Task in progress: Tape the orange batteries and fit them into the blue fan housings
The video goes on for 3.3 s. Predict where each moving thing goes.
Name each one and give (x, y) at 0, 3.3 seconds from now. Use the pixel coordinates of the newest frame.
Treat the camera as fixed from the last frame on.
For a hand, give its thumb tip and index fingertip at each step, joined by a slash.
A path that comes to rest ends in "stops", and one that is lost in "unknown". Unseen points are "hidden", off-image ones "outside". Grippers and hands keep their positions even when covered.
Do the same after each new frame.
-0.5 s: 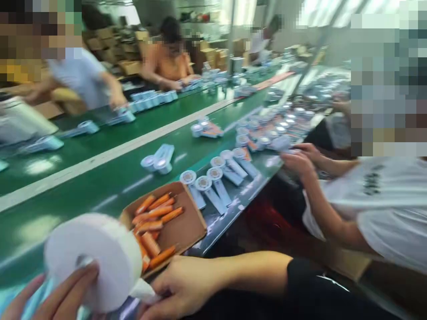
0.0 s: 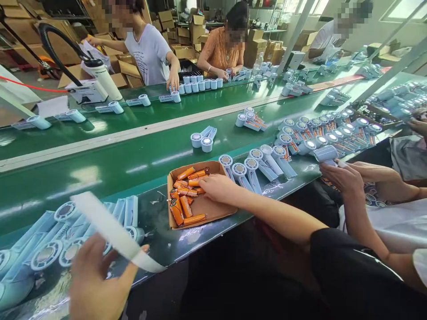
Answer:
white tape roll: (110, 227) (195, 189)
orange battery: (196, 182) (267, 213)
blue fan housing: (208, 141) (230, 129)
left hand: (134, 248)/(112, 234) (226, 139)/(225, 133)
right hand: (204, 190)/(203, 187) (274, 213)/(272, 213)

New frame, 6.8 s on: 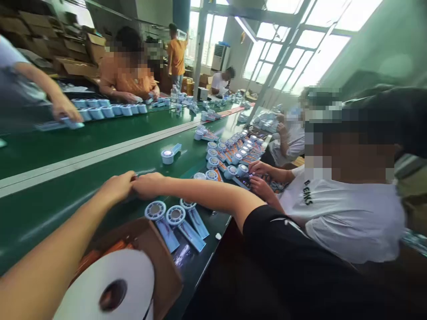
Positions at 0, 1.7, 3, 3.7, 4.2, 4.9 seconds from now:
white tape roll: (112, 292) hidden outside stops
orange battery: hidden (123, 247) (238, 238) (190, 211) (157, 192) (139, 192)
blue fan housing: (135, 180) (178, 161) stops
blue fan housing: (170, 154) (170, 154) (170, 154) (131, 177) (128, 204) (142, 201)
right hand: (142, 196)/(140, 198) (88, 300)/(74, 279) (245, 240)/(235, 222) (249, 190)/(252, 181) (144, 195)/(141, 183) (132, 201)/(131, 193)

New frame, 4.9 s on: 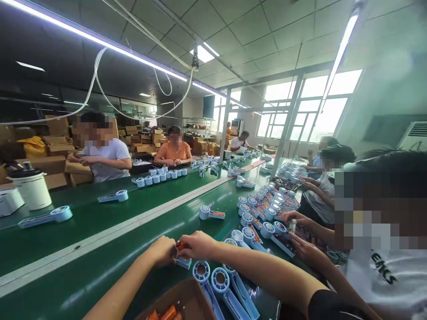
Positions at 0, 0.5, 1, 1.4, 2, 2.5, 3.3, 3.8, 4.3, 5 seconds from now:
orange battery: (179, 248) (187, 238) (184, 249) (200, 237) (221, 222) stops
orange battery: hidden hidden hidden hidden hidden outside outside outside (249, 251) (247, 268)
blue fan housing: (179, 260) (176, 253) (174, 254) (183, 246) (214, 227) stops
blue fan housing: hidden hidden outside outside outside outside outside outside outside (101, 313)
left hand: (172, 265)/(172, 263) (176, 242)/(173, 243) (181, 243)/(177, 237) (179, 268)/(180, 251) unknown
right hand: (178, 255)/(177, 246) (182, 250)/(181, 242) (184, 257)/(181, 252) (191, 248)/(188, 250) outside outside outside outside (251, 266)/(247, 263) (240, 270)/(255, 262)

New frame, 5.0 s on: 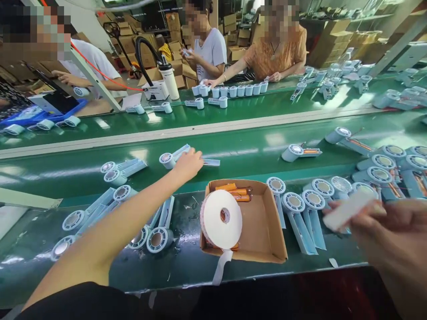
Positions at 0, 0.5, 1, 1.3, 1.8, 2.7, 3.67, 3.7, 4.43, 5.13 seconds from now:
orange battery: (350, 210) (227, 156) hidden hidden hidden hidden (247, 175) (249, 174) (258, 172) (266, 174)
blue fan housing: (202, 162) (217, 169) (219, 167) (221, 166) (226, 162) (233, 166) (239, 167) (240, 168) (251, 168) (258, 167)
left hand: (194, 167)/(198, 169) (211, 173)/(212, 174) (217, 160)/(218, 159) (225, 158)/(219, 156) unknown
right hand: (336, 205)/(372, 214) (222, 163)/(220, 155) (223, 171)/(221, 165) (218, 172)/(221, 169) (222, 173)/(224, 169) (235, 172)/(236, 171) (242, 170)/(243, 174) (243, 168)/(243, 172) (254, 165)/(251, 165) (258, 166)/(259, 166)

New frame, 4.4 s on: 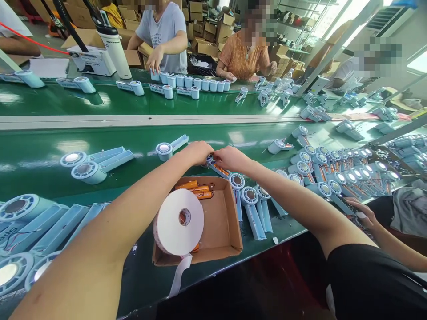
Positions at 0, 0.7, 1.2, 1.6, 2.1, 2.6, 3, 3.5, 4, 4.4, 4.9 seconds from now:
white tape roll: (180, 220) (180, 220) (180, 220) (180, 220) (148, 243) (53, 258) (127, 244) (148, 245) (153, 250) (171, 257) (188, 251)
orange battery: (222, 170) (229, 172) (232, 167) (261, 144) stops
orange battery: hidden hidden hidden hidden hidden hidden hidden (203, 272) (283, 288) hidden (291, 265)
blue fan housing: (216, 165) (222, 165) (226, 163) (269, 147) stops
left hand: (204, 164)/(211, 161) (209, 164)/(216, 159) (214, 165)/(219, 159) unknown
right hand: (219, 162)/(216, 163) (222, 163)/(223, 163) (227, 158)/(231, 161) (246, 161)/(255, 168) outside/(191, 269) (185, 255)/(184, 242) (194, 253)/(193, 243) (202, 242)/(201, 240) (225, 223)/(213, 196) (220, 241)/(207, 220) (236, 214)/(231, 193)

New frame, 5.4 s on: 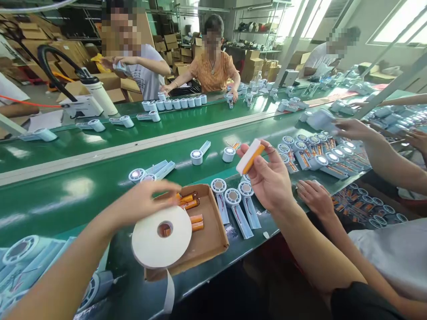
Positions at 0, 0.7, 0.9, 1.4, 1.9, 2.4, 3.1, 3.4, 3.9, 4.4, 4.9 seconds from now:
white tape roll: (162, 234) (162, 234) (162, 234) (162, 234) (139, 235) (129, 270) (136, 259) (180, 279) (165, 233) stops
orange battery: (251, 157) (209, 149) (210, 155) (215, 161) (224, 169) stops
orange battery: hidden hidden hidden hidden (184, 201) (180, 216) (183, 228) (244, 153) (234, 157) (212, 164) (213, 170)
blue fan housing: (199, 154) (204, 161) (204, 160) (205, 156) (220, 159) stops
blue fan housing: (157, 175) (157, 175) (157, 175) (157, 175) (157, 175) (157, 175) (157, 175) (157, 175) (194, 161) (203, 176) (208, 172)
left hand: (173, 191)/(176, 191) (199, 165)/(200, 165) (203, 157)/(203, 158) (195, 163)/(198, 156) (120, 265)/(140, 239) (108, 310)/(130, 279) (115, 297)/(148, 274) (162, 306)/(177, 289) (199, 170)/(195, 166) (198, 177)/(199, 179) (211, 168)/(207, 168)
right hand: (250, 153)/(248, 141) (210, 159)/(206, 154) (210, 162)/(205, 158) (206, 161)/(210, 163) (189, 226)/(189, 216) (176, 230)/(166, 211) (165, 249)/(173, 239) (228, 162)/(223, 158) (236, 159)/(245, 151) (210, 169)/(208, 157) (209, 176)/(207, 171)

